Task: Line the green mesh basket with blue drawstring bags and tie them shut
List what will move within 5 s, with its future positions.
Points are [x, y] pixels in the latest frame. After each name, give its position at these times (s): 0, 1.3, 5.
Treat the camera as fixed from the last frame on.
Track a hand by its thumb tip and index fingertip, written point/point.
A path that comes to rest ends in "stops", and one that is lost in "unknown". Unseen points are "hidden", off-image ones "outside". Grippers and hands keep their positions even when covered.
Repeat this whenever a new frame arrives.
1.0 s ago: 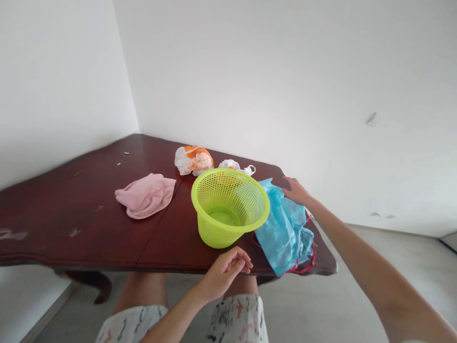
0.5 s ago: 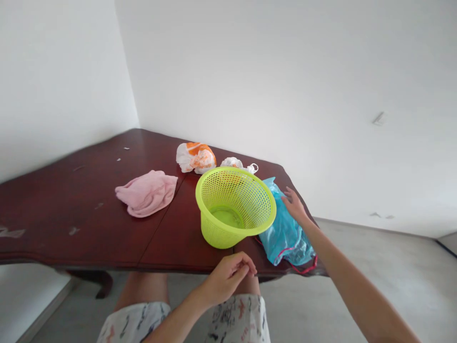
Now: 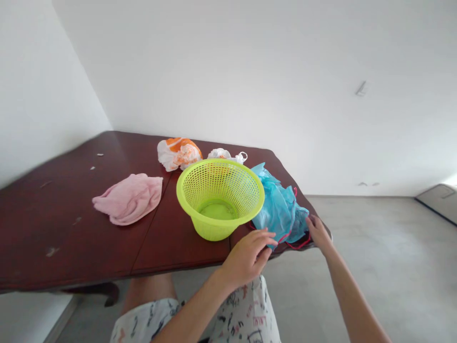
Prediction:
blue drawstring bag: [281, 212] hidden [220, 189]
green mesh basket: [219, 199] [219, 199] [190, 208]
left hand: [271, 249]/[279, 243] [299, 280]/[299, 263] [255, 230]/[245, 219]

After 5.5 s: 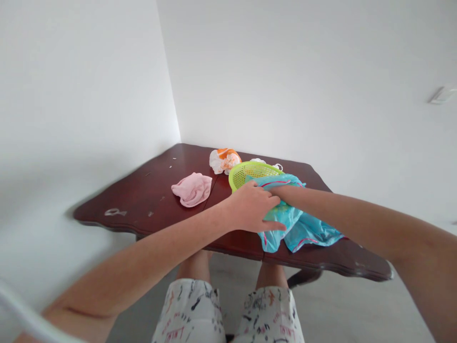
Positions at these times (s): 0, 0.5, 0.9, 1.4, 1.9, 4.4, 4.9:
blue drawstring bag: [277, 208] [263, 192] [255, 186] [256, 185] [258, 185] hidden [257, 192]
green mesh basket: [246, 175] [249, 207] stops
left hand: [284, 227]/[271, 207] [250, 170]/[241, 173] [235, 171]/[238, 165] unknown
right hand: [254, 196]/[257, 182] [259, 188]/[259, 185] [270, 174]/[267, 170] [269, 170]/[272, 169] [273, 166]/[274, 170] unknown

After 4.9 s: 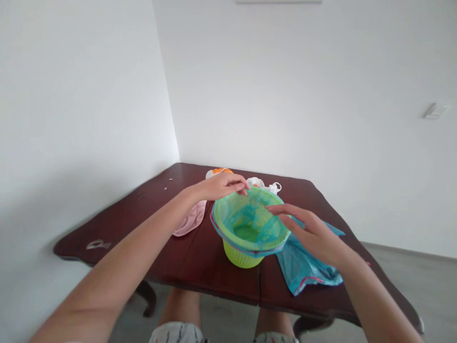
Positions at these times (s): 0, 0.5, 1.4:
left hand: [244, 191]/[245, 193] [199, 219]/[190, 202] [206, 201]/[203, 190]
right hand: [280, 221]/[273, 215] [306, 305]/[301, 294] [279, 280]/[285, 259]

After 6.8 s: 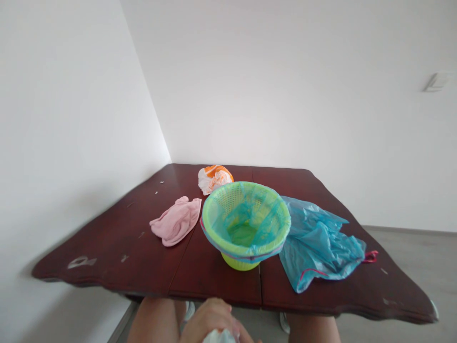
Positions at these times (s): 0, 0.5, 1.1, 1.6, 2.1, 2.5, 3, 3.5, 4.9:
blue drawstring bag: [246, 221] [246, 221] [246, 221] [243, 224] [243, 221] [249, 207] [241, 209] [242, 206] [251, 213]
white plastic bag: hidden [171, 243] [237, 230] [237, 230] [237, 230] hidden hidden hidden hidden

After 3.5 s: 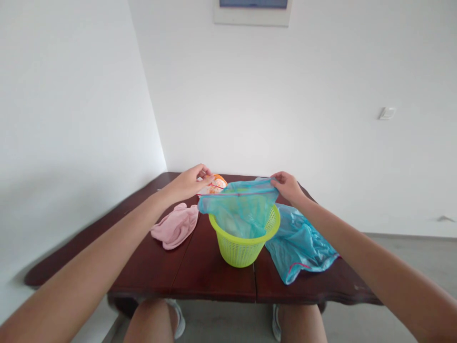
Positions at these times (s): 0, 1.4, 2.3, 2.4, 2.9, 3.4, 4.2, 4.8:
blue drawstring bag: [241, 207] [250, 207] [236, 235] [239, 228] [231, 217] [239, 212] [239, 221] [233, 296]
left hand: [218, 180]/[210, 180] [202, 186]/[208, 162] [246, 228]/[247, 240] [236, 223]/[236, 238] [178, 185]/[226, 184] [205, 171]/[202, 145] [185, 202]/[183, 168] [241, 196]/[239, 187]
right hand: [268, 184]/[270, 180] [309, 182]/[311, 196] [293, 186]/[304, 201] [303, 185]/[315, 197] [306, 186]/[301, 167] [299, 177]/[299, 177] [304, 189]/[301, 177] [289, 204]/[278, 219]

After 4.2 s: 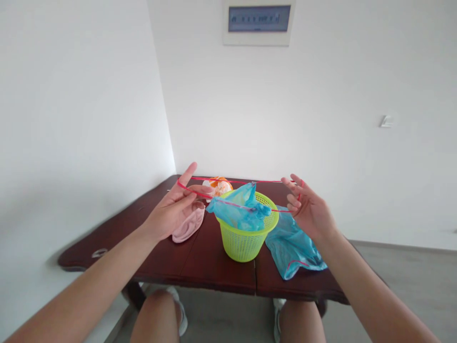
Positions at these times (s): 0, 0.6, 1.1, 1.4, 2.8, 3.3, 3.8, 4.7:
blue drawstring bag: [240, 209] [232, 240] [234, 241] [233, 240] [252, 243] [243, 245] [243, 227] [254, 237]
left hand: [198, 192]/[196, 166] [240, 182]/[240, 179] [215, 230]/[208, 225] [217, 210]/[214, 214] [292, 234]/[282, 193] [270, 197]/[252, 227] [247, 171]/[252, 189] [265, 213]/[290, 202]
right hand: [296, 187]/[295, 177] [274, 188]/[268, 202] [300, 191]/[288, 208] [307, 200]/[295, 212] [301, 190]/[295, 206] [267, 199]/[274, 222] [253, 230]/[267, 253] [260, 195]/[255, 196]

